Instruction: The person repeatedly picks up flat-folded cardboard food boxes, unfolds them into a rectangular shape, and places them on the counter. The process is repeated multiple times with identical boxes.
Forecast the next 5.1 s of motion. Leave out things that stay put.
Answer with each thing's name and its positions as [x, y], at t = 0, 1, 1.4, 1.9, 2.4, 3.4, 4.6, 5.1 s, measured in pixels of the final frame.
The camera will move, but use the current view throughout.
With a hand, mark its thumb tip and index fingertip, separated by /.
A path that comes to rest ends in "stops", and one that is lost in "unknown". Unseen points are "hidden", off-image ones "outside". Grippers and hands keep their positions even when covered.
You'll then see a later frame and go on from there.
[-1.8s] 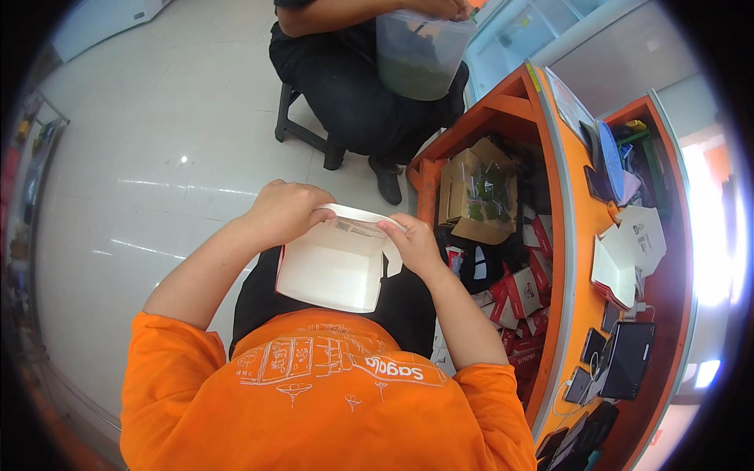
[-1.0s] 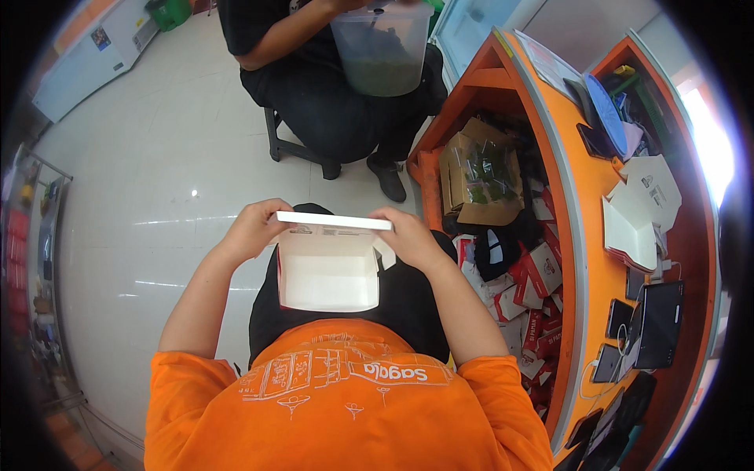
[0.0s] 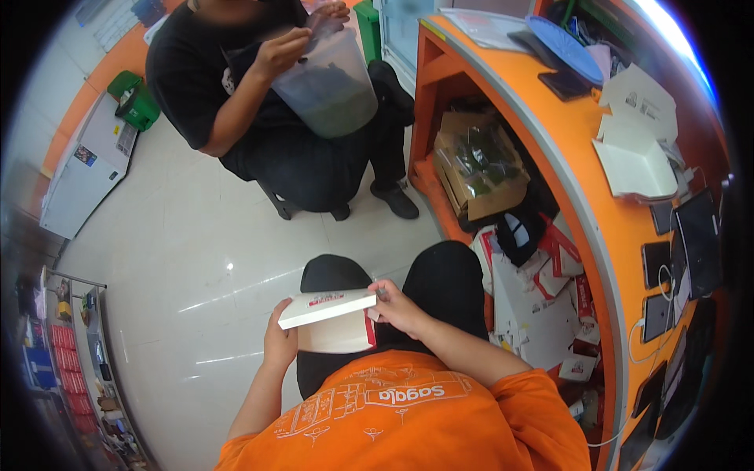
red and white cardboard food box: [332, 320] [329, 317] [336, 312] [335, 315] [323, 273] [360, 261] [430, 263] [425, 274]
left hand: [294, 321]/[289, 300] [291, 322]/[282, 304] [301, 326]/[289, 305] [308, 334]/[298, 312] [301, 312]/[271, 272] [367, 315]/[316, 252] [435, 327]/[390, 259] [444, 344]/[410, 286]
right hand: [366, 302]/[368, 291] [356, 309]/[362, 291] [363, 312]/[364, 285] [362, 326]/[361, 292] [362, 298]/[367, 243] [383, 340]/[420, 259] [423, 326]/[454, 257] [399, 344]/[445, 255]

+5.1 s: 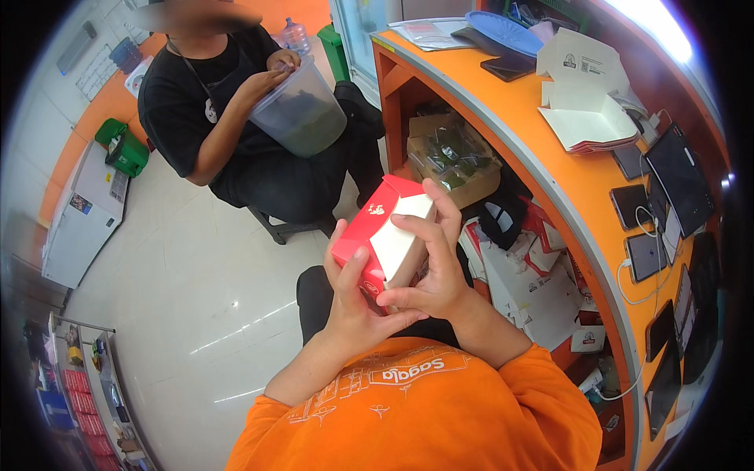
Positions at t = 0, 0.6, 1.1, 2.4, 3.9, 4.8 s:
red and white cardboard food box: [383, 239] [353, 248] [376, 263] [382, 260] hidden hidden
left hand: [422, 307]/[367, 245] [334, 284]/[274, 232] [352, 324]/[294, 257] [341, 279]/[349, 275] [306, 379]/[309, 377] [364, 299]/[362, 297]
right hand: [374, 306]/[394, 218] [386, 286]/[402, 198] [434, 280]/[429, 208] [401, 258]/[402, 248] [418, 86]/[412, 69] [601, 59]/[601, 54]

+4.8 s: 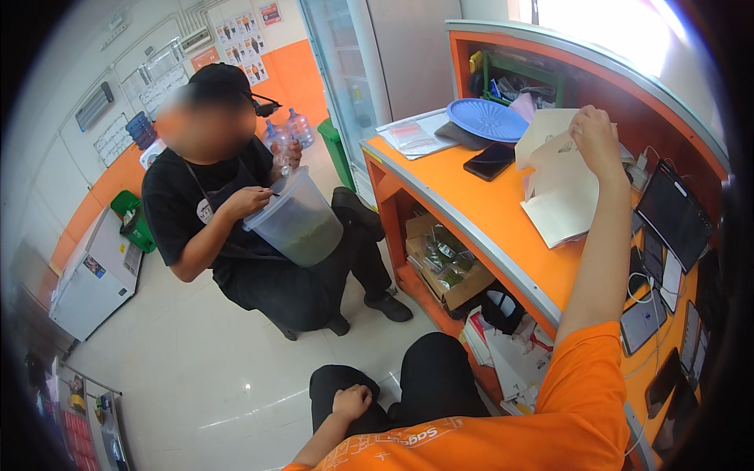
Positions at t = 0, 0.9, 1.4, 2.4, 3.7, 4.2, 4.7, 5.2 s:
red and white cardboard food box: [563, 183] [561, 158] [494, 134] [370, 362] [373, 404] stops
left hand: [370, 398]/[368, 396] [366, 399]/[363, 397] [365, 396]/[364, 394] [358, 409]/[366, 399] [377, 422]/[379, 420] [378, 416]/[379, 418] [386, 412]/[385, 411] [385, 417]/[386, 410]
right hand: [577, 129]/[576, 124] [591, 108]/[581, 98] [587, 74]/[585, 57] [368, 426]/[368, 419] [427, 409]/[424, 406] [415, 410]/[412, 402] [398, 407]/[401, 401] [398, 404]/[402, 399]

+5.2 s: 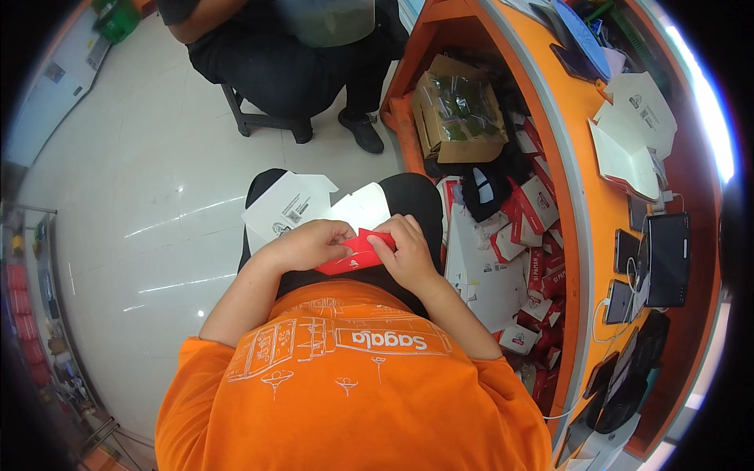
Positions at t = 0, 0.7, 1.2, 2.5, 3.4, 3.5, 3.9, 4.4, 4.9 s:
red and white cardboard food box: [326, 226] [327, 223] [338, 203] [383, 153] [400, 144] [402, 140] [357, 144] [374, 198] [379, 191]
left hand: [346, 252]/[349, 243] [336, 250]/[345, 243] [356, 198]/[372, 181] [364, 203]/[338, 163] [358, 203]/[354, 179] [359, 205]/[351, 174] [294, 168]/[297, 145] [308, 185]/[320, 161] [215, 160]/[280, 136]
right hand: [371, 241]/[378, 236] [367, 249]/[367, 244] [367, 249]/[374, 202] [391, 234]/[387, 223] [382, 231]/[369, 220] [381, 233]/[371, 220] [387, 269]/[408, 235] [518, 215]/[467, 150] [450, 159]/[442, 145]

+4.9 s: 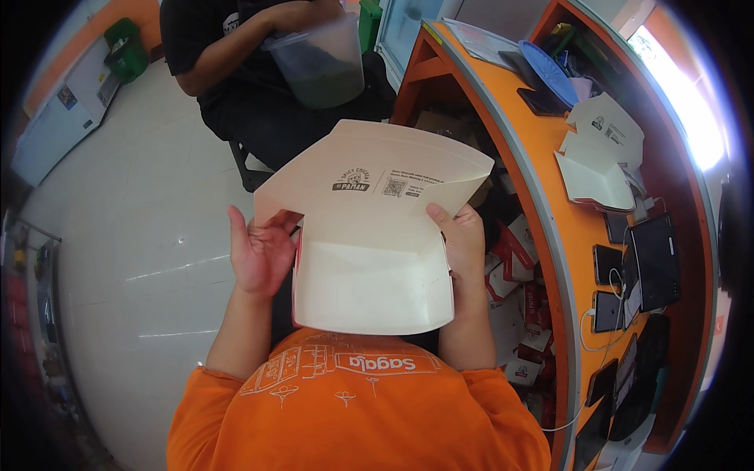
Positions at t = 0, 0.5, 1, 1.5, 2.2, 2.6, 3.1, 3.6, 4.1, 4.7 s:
red and white cardboard food box: [372, 235] [369, 240] [382, 245] [409, 277] [407, 278] [411, 281] [410, 289] [408, 285] [412, 272] [411, 278]
left hand: [240, 209]/[292, 192] [315, 207]/[310, 193] [323, 203]/[325, 189] [374, 228]/[377, 220] [392, 224]/[391, 224] [402, 238]/[399, 233] [399, 250]/[392, 244] [378, 242]/[379, 241] [363, 268]/[378, 248] [374, 249]/[380, 233]
right hand: [429, 206]/[422, 195] [421, 212]/[419, 196] [456, 220]/[456, 212] [452, 254]/[453, 237] [455, 253]/[454, 254] [442, 250]/[442, 242] [433, 258]/[435, 259] [455, 266]/[451, 257] [437, 302]/[446, 279] [447, 284]/[452, 273]

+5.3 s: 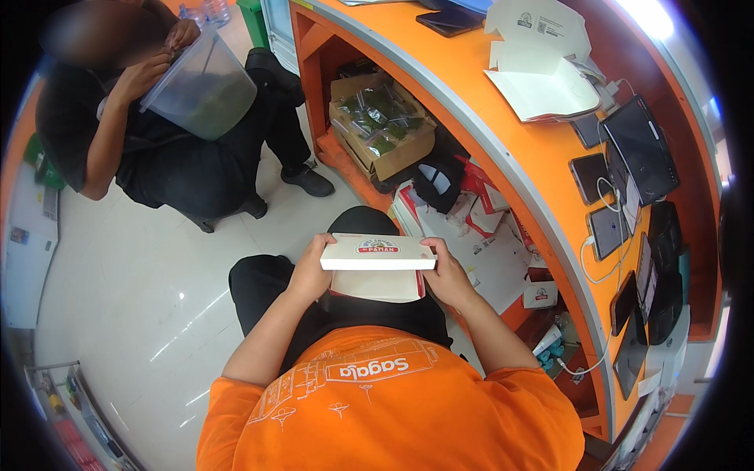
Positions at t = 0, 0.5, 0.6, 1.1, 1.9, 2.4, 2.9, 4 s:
red and white cardboard food box: [377, 266] [384, 270] [386, 271] [378, 266] [355, 249] [348, 234] [354, 252] [366, 264]
left hand: [334, 260]/[331, 241] [344, 297]/[340, 262] [345, 306]/[339, 266] [346, 285]/[338, 256] [348, 279]/[328, 222] [365, 293]/[297, 225] [380, 325]/[347, 275] [387, 341]/[340, 289]
right hand: [420, 265]/[425, 244] [420, 282]/[426, 250] [421, 292]/[424, 249] [406, 298]/[399, 262] [353, 296]/[357, 223] [339, 299]/[368, 222] [351, 319]/[361, 254] [359, 323]/[366, 283]

